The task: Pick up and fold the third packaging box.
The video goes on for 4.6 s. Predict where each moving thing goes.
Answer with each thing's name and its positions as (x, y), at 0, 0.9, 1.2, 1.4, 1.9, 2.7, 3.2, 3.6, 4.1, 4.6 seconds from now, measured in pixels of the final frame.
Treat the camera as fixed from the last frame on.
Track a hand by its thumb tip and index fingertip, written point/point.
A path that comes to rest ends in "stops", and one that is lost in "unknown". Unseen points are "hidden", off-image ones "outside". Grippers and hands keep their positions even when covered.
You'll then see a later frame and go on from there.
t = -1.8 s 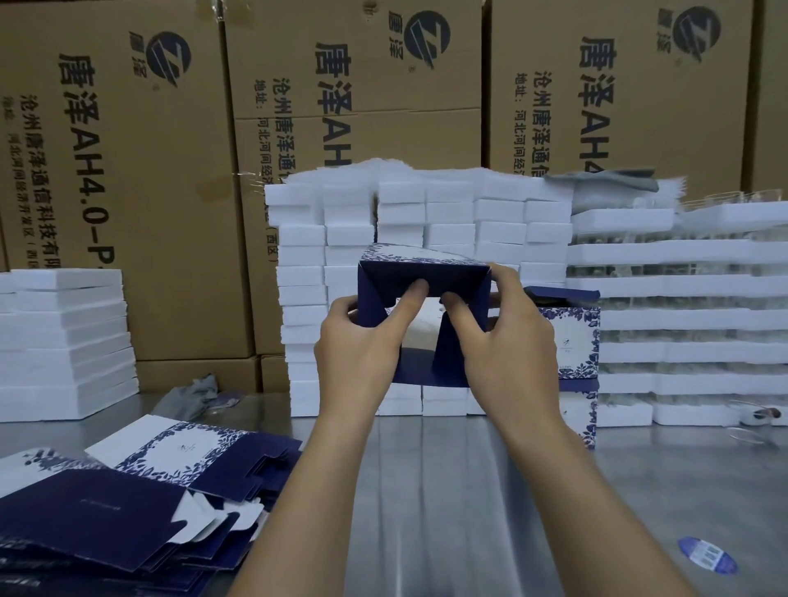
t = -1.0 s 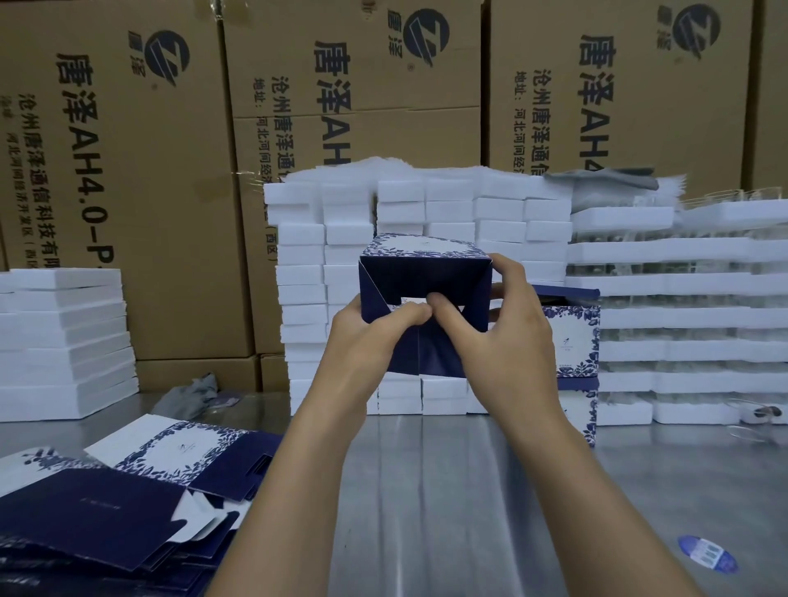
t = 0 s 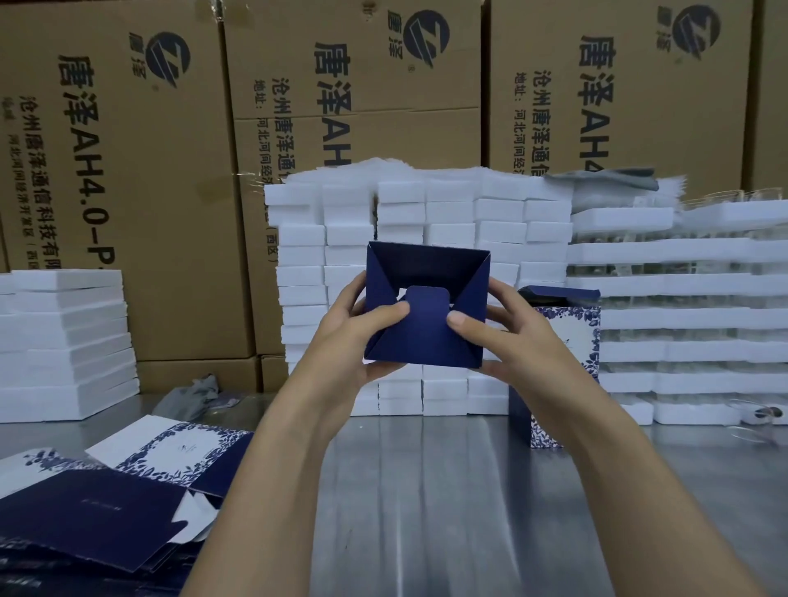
navy and white floral packaging box: (426, 304) (420, 308) (416, 308) (428, 308) (421, 292) (422, 292) (420, 286) (425, 292) (443, 312) (433, 305)
left hand: (407, 304)/(393, 273) (386, 313)/(400, 290) (384, 284)/(370, 261) (381, 281)/(374, 250) (405, 276)/(375, 243) (412, 297)/(363, 241) (373, 269)/(358, 243) (365, 277)/(350, 233) (405, 278)/(387, 260) (394, 278)/(378, 249)
right hand: (451, 313)/(464, 274) (457, 328)/(448, 279) (456, 289)/(478, 250) (474, 287)/(484, 250) (443, 291)/(481, 239) (436, 305)/(481, 243) (465, 278)/(478, 246) (480, 279)/(486, 248) (465, 297)/(487, 280) (459, 282)/(471, 262)

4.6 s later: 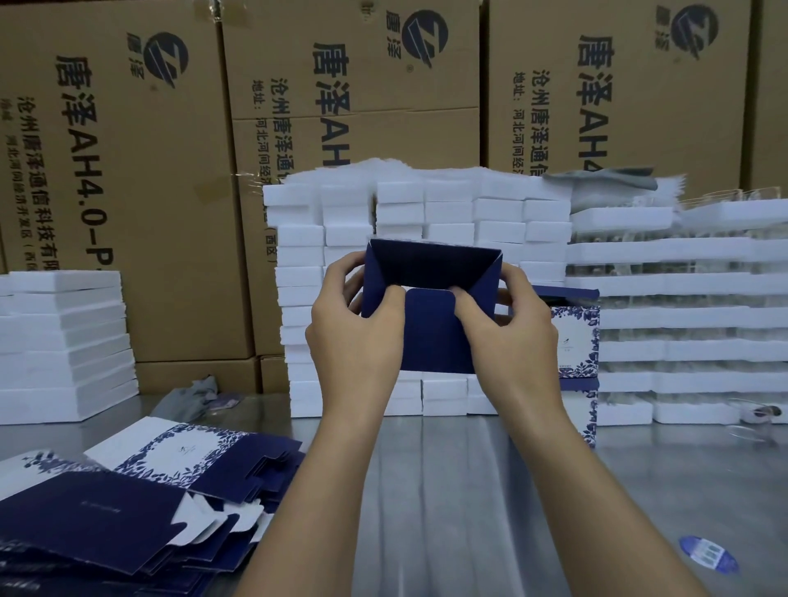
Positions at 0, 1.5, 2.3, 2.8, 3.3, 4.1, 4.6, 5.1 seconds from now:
navy and white floral packaging box: (432, 305) (429, 309) (417, 288) (433, 288) (416, 290) (419, 298) (427, 300) (413, 293)
left hand: (393, 279)/(377, 249) (396, 280)/(372, 242) (394, 298)/(354, 220) (394, 355)/(383, 227) (398, 298)/(352, 225) (397, 312)/(359, 234) (344, 246)/(356, 234) (313, 231)/(362, 234)
right hand: (458, 282)/(470, 263) (460, 267)/(485, 251) (453, 287)/(478, 227) (469, 287)/(493, 231) (438, 306)/(481, 232) (435, 322)/(479, 240) (514, 234)/(467, 266) (530, 228)/(456, 263)

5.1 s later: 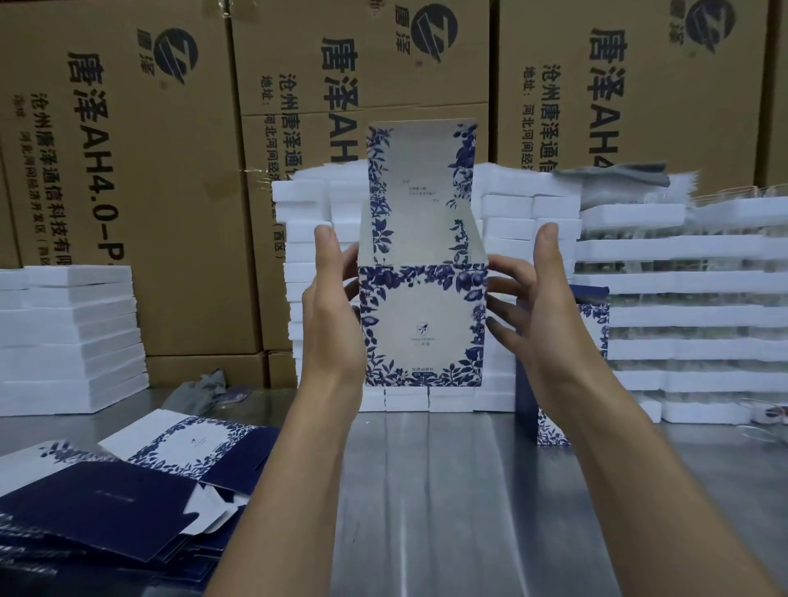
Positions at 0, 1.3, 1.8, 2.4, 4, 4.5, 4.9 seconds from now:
navy and white floral packaging box: (424, 289) (386, 304) (467, 311) (476, 334) (476, 319) (375, 312) hidden
left hand: (325, 227)/(373, 230) (299, 300)/(314, 290) (384, 234)/(403, 264) (420, 270)/(433, 288) (432, 314)/(448, 315) (362, 352)/(368, 353) unknown
right hand: (542, 224)/(467, 259) (457, 297)/(444, 289) (436, 350)/(415, 349) (434, 353)/(420, 367) (444, 324)/(427, 299) (393, 334)/(392, 368) unknown

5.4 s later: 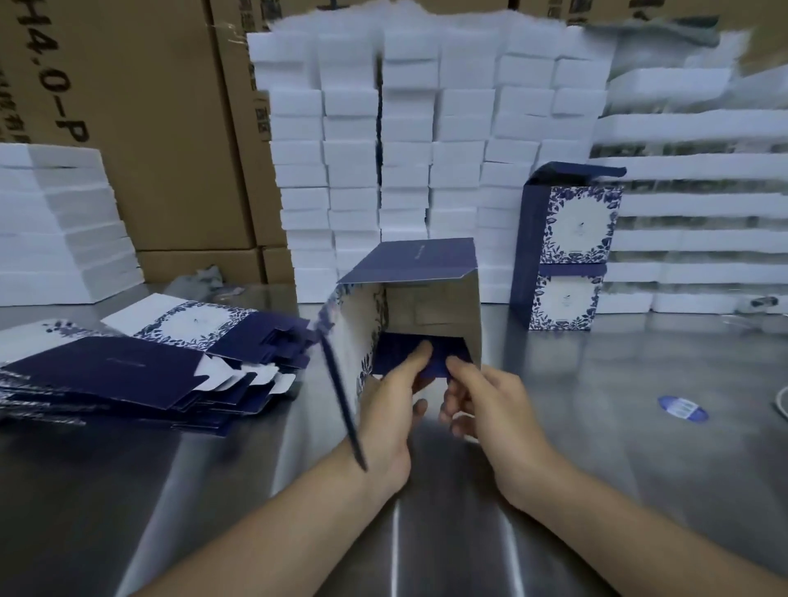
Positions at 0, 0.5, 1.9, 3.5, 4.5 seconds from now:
navy and white floral packaging box: hidden hidden (431, 313) (440, 338) (469, 341)

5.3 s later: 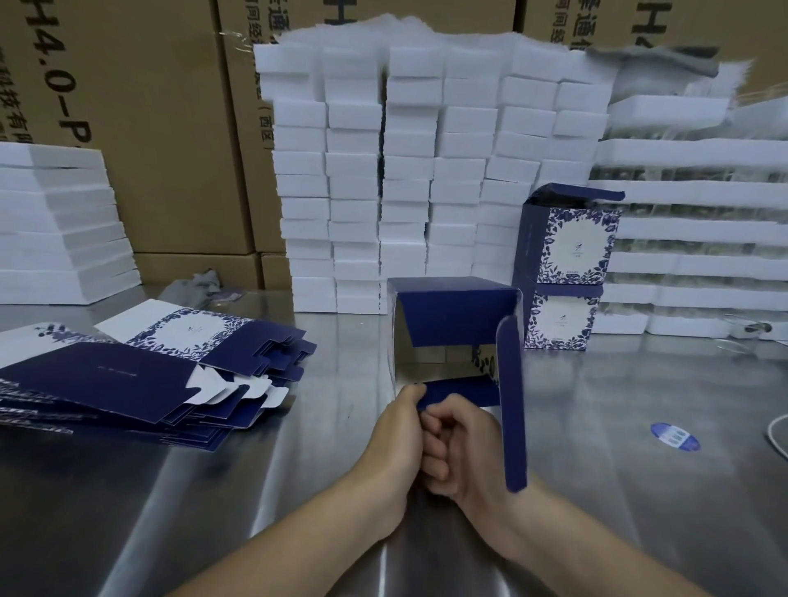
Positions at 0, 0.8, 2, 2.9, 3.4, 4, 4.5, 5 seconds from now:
navy and white floral packaging box: (457, 345) (457, 346) (431, 359) (430, 387) (432, 394) (430, 393) (430, 390) (434, 386)
left hand: (421, 387)/(433, 443) (419, 381)/(457, 402) (363, 318)/(403, 339) (401, 339)/(404, 337) (434, 367)/(437, 360) (418, 366)/(415, 352) (409, 362)/(411, 349) (398, 356)/(400, 345)
right hand: (421, 411)/(439, 437) (453, 398)/(458, 425) (452, 394)/(498, 305) (481, 353)/(464, 348) (446, 367)/(442, 363) (457, 366)/(455, 358) (460, 368)/(456, 357) (476, 364)/(467, 352)

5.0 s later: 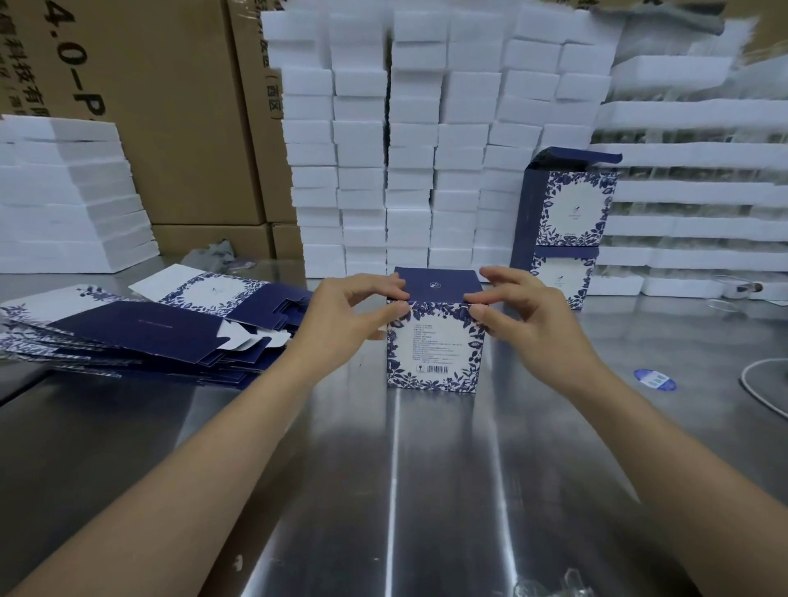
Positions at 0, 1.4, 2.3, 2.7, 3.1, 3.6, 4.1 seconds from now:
navy and white floral packaging box: (436, 331) (433, 310) (437, 313) (436, 319) (418, 315) (444, 308) (461, 306)
left hand: (404, 305)/(406, 296) (429, 329)/(436, 327) (420, 328)/(411, 289) (401, 312)/(402, 283) (366, 292)/(365, 256) (426, 291)/(437, 253) (407, 308)/(420, 278)
right hand: (473, 312)/(466, 300) (458, 328)/(451, 330) (472, 331)/(474, 297) (479, 326)/(477, 286) (454, 336)/(440, 295) (418, 345)/(445, 273) (450, 322)/(494, 259)

